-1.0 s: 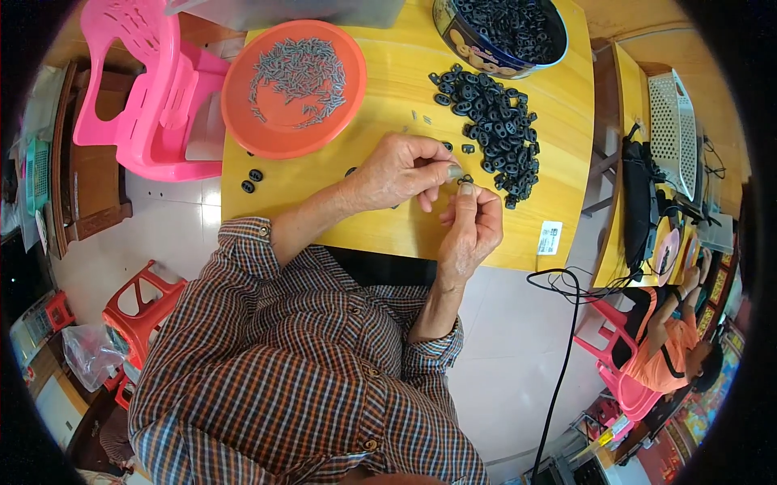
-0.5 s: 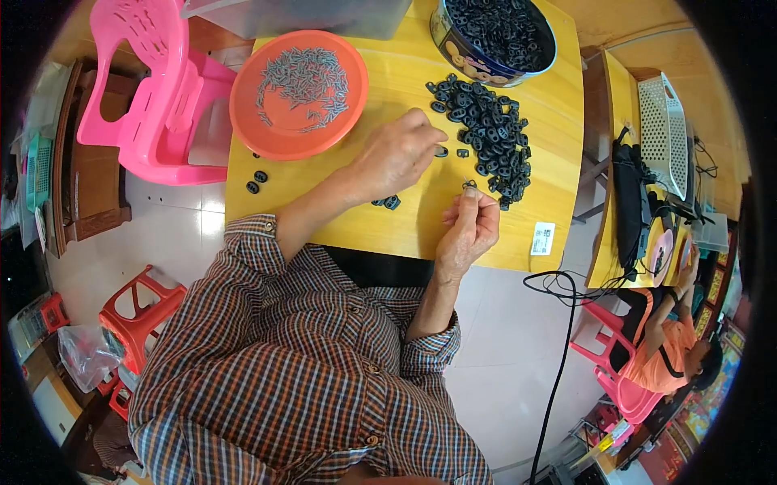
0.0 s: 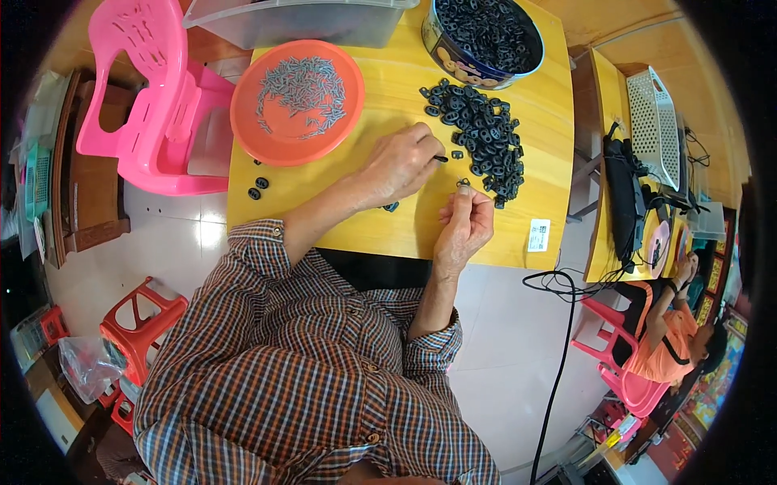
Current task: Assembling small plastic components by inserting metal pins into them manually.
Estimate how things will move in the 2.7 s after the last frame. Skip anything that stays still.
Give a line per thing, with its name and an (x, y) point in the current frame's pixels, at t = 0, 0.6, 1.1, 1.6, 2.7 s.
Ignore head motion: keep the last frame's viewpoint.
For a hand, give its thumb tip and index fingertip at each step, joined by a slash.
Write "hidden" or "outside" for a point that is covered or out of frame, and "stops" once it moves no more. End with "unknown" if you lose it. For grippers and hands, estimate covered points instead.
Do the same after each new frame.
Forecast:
black oval plastic housing: (439, 159) (447, 172) (448, 169) (448, 170) (449, 177)
left hand: (432, 161)/(436, 154) (436, 173)/(446, 166) (441, 175)/(452, 161) (439, 175)/(455, 161) (438, 183)/(456, 168)

